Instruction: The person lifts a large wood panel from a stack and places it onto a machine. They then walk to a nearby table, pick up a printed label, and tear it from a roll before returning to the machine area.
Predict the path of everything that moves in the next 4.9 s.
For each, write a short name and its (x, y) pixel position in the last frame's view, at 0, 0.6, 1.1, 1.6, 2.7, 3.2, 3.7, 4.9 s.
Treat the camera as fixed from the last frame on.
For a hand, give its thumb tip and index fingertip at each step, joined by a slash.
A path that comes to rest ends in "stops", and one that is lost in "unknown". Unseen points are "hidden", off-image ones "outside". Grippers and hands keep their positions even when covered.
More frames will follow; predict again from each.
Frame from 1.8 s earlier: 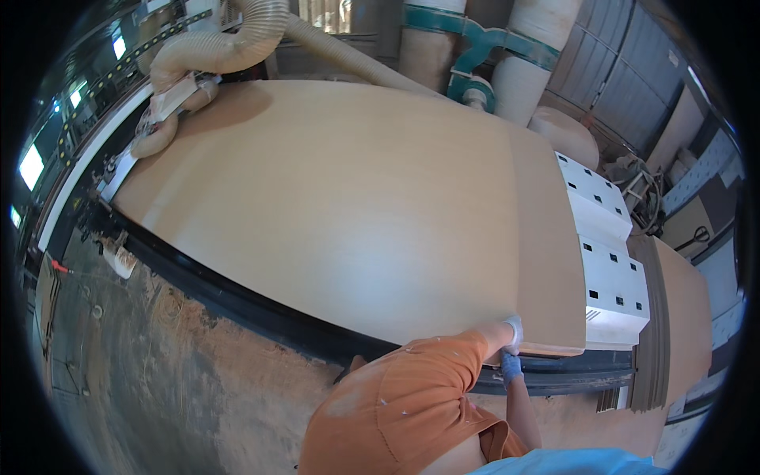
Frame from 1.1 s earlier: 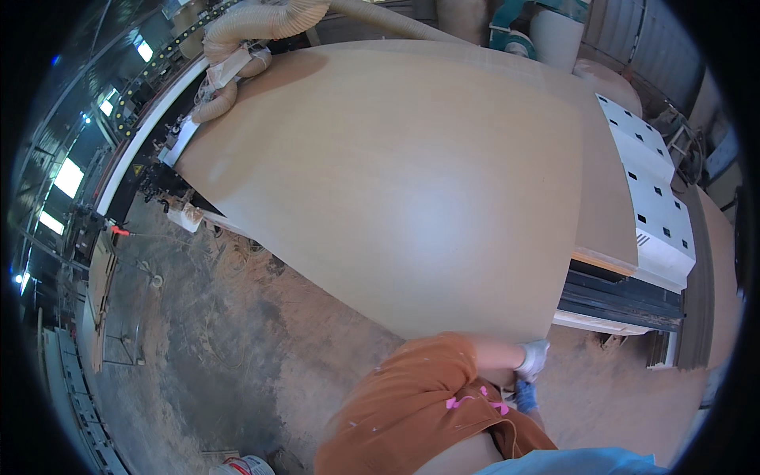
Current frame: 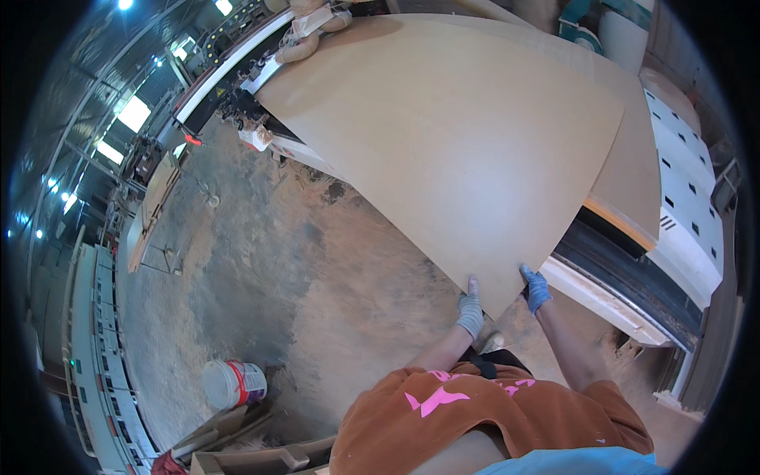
large tan wood panel: (445, 131) (477, 147) (475, 128) (514, 128) (578, 195) (624, 273) (621, 267) (615, 255)
left hand: (472, 277)/(472, 281) (412, 315)/(422, 318) (418, 284)/(427, 283) (492, 278)/(499, 277) (549, 362)/(549, 356) (569, 411)/(574, 400) (602, 427)/(595, 426) (540, 449)/(540, 445)
right hand: (521, 266)/(521, 264) (503, 277)/(496, 281) (507, 276)/(504, 277) (578, 259)/(571, 257) (626, 343)/(619, 337) (636, 388)/(633, 382) (651, 399)/(648, 398) (640, 415)/(627, 413)

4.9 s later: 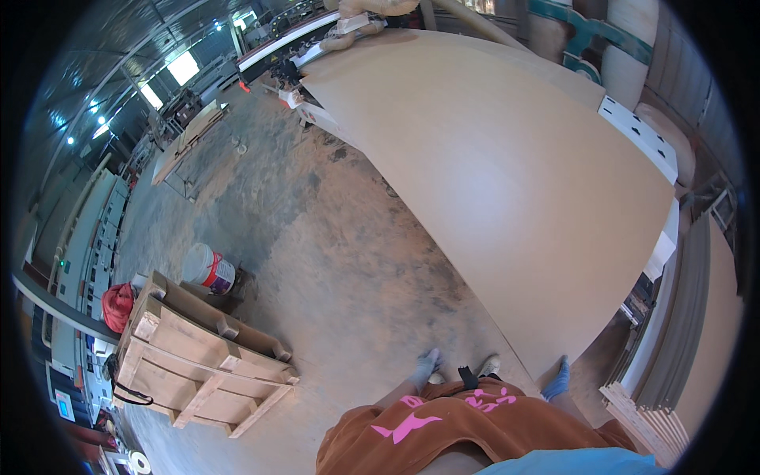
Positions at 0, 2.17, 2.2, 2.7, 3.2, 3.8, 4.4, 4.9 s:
large tan wood panel: (505, 160) (402, 100) (400, 98) (394, 79) (363, 77) (351, 70) (340, 67) (337, 68)
left hand: (437, 348)/(439, 349) (304, 243)/(306, 246) (303, 235)/(306, 238) (292, 203)/(295, 205) (271, 174)/(272, 177) (298, 117)/(298, 119) (309, 86)/(304, 88) (310, 88)/(310, 87)
right hand: (565, 356)/(549, 352) (400, 159)/(409, 149) (397, 155)/(405, 145) (357, 118)/(365, 112) (337, 107)/(343, 102) (329, 95)/(335, 91) (323, 96)/(329, 91) (321, 98)/(326, 93)

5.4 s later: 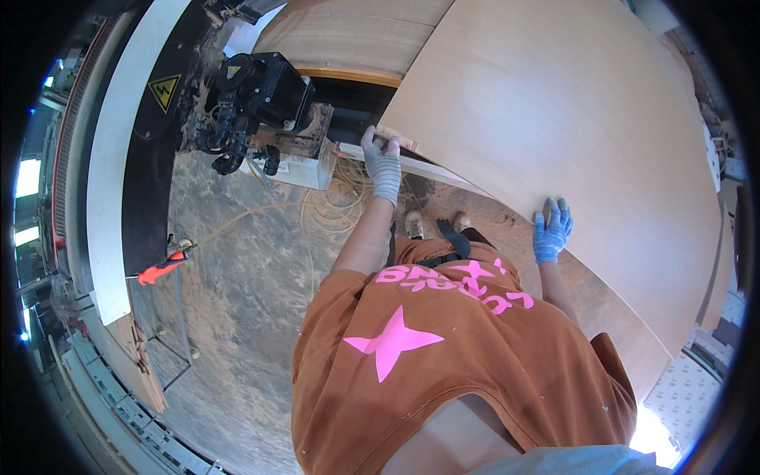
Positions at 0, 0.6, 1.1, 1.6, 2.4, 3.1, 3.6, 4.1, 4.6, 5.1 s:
large tan wood panel: (584, 131) (573, 109) (563, 99) (556, 105) (572, 107) (628, 146) (625, 131) (634, 153) (636, 163) (632, 160)
left hand: (395, 140)/(373, 128) (381, 144)/(366, 137) (369, 151)/(353, 151) (369, 149)/(353, 148) (366, 144)/(365, 141) (361, 136)/(356, 133) (363, 141)/(361, 136) (373, 137)/(373, 139) (371, 133)/(376, 138) (371, 130)/(379, 129)
right hand: (540, 214)/(553, 200) (546, 189)/(557, 175) (543, 165)/(551, 149) (543, 159)/(548, 143) (542, 157)/(548, 141) (536, 195)/(545, 181) (540, 209)/(549, 195) (539, 216)/(549, 203) (555, 230)/(568, 225) (557, 226)/(566, 222)

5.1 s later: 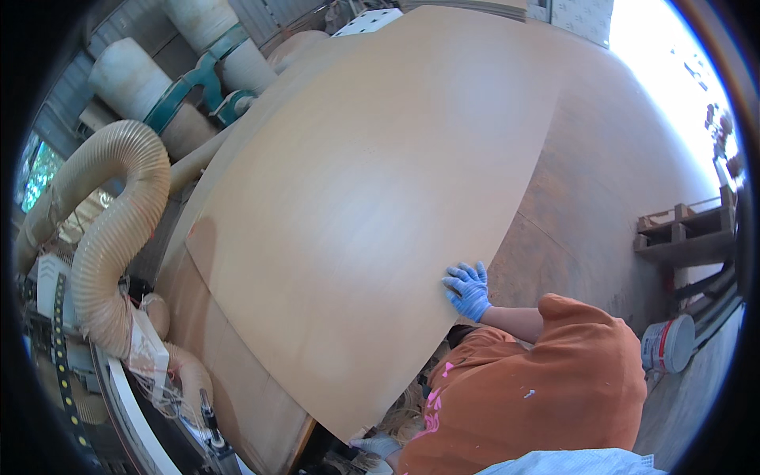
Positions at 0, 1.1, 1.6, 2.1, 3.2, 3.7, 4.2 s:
large tan wood panel: (380, 190) (360, 255) (359, 284) (357, 283) (381, 197) (378, 274) (366, 282)
left hand: (350, 438)/(351, 428) (362, 430)/(361, 425) (362, 417)/(358, 417) (379, 417)/(359, 431) stops
right hand: (450, 294)/(446, 282) (449, 282)/(444, 274) (446, 278)/(440, 271) (445, 274)/(440, 265) (445, 289)/(440, 278) (446, 278)/(440, 269) (445, 276)/(440, 267)

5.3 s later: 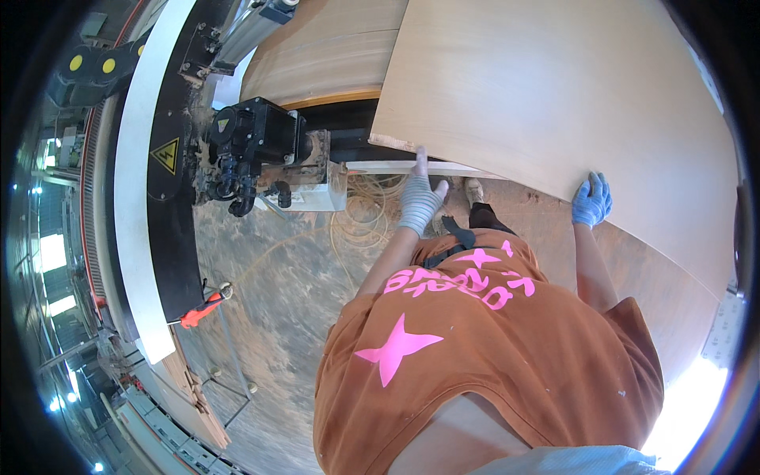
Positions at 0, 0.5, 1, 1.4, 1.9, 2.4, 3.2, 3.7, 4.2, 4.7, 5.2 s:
large tan wood panel: (564, 95) (571, 87) (630, 83) (712, 146) (711, 162) (653, 115) (688, 109) (684, 107) (677, 113) (678, 117) (635, 133)
left hand: (442, 183)/(418, 147) (397, 163)/(365, 134) (429, 174)/(401, 145) (417, 177)/(389, 140) (411, 173)/(385, 139) (400, 168)/(368, 139) (407, 173)/(371, 143) (407, 174)/(371, 143) (405, 174)/(370, 144) (407, 174)/(371, 142) (443, 212)/(432, 188)

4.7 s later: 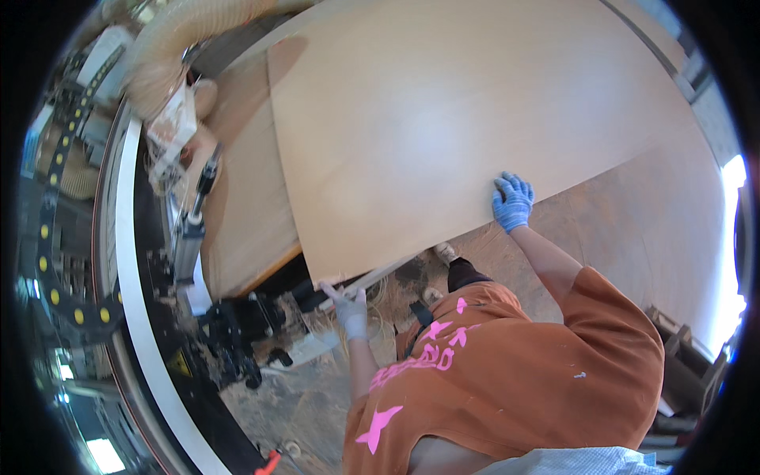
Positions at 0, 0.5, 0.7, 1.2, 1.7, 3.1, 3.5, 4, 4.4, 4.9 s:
large tan wood panel: (457, 107) (423, 169) (439, 193) (508, 365) stops
left hand: (361, 292)/(320, 284) (411, 299)/(391, 286) (448, 319)/(438, 315) (462, 367)/(455, 368) (454, 439)/(450, 438) (394, 462)/(395, 459) (408, 426)/(407, 420) (431, 408)/(428, 403) (435, 419)/(431, 415) (418, 439)/(415, 436)
right hand: (499, 192)/(500, 181) (494, 191)/(495, 180) (494, 200)/(490, 186) (475, 261)/(458, 250) (442, 375)/(439, 368) (474, 393)/(478, 385) (499, 410)/(501, 403) (516, 362)/(517, 356) (490, 351)/(492, 347) (468, 417)/(468, 410)

